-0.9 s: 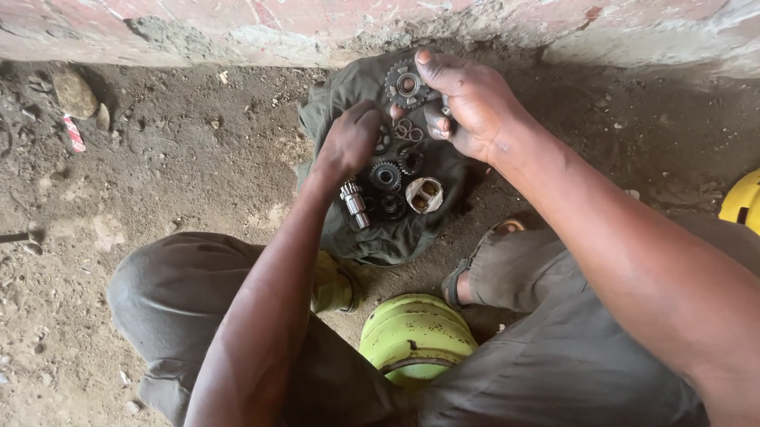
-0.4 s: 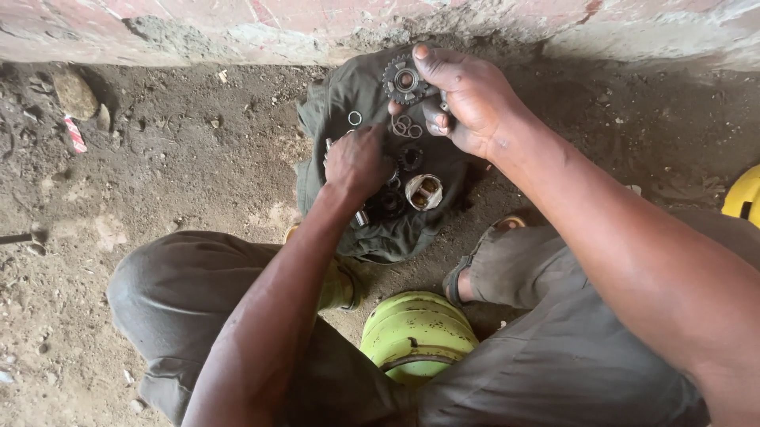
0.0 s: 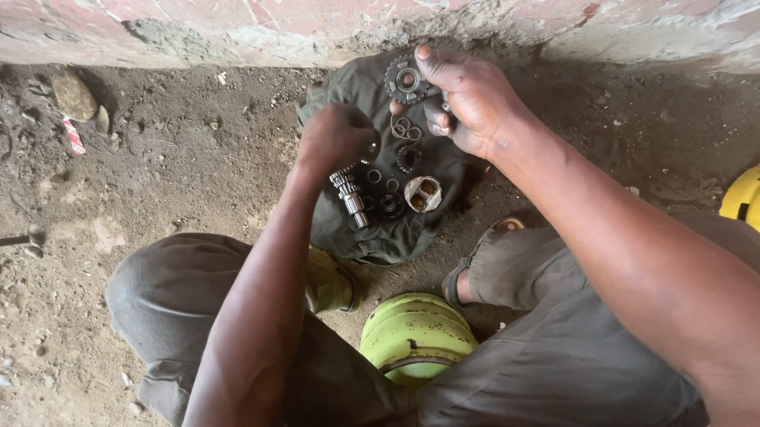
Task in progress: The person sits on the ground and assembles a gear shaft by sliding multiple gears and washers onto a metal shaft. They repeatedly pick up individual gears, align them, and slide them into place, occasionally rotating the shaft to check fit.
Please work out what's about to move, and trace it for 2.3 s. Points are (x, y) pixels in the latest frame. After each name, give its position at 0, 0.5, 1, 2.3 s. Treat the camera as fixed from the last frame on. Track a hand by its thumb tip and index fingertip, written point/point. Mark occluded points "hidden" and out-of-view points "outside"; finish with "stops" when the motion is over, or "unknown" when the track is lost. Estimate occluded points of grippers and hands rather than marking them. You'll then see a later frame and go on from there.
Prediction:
small toothed gear with bronze bushing: (407, 79) (417, 65) stops
large steel gear with holes: (367, 130) (362, 125) (350, 139) (379, 123)
medium black gear: (382, 129) (381, 94) (344, 110) hidden
left hand: (372, 138)/(373, 148) (367, 91)/(371, 76) (329, 78)/(357, 79) (379, 125)/(373, 106)
right hand: (414, 55)/(414, 66) (428, 41)/(424, 52) (429, 31)/(421, 56) (427, 30)/(417, 59)

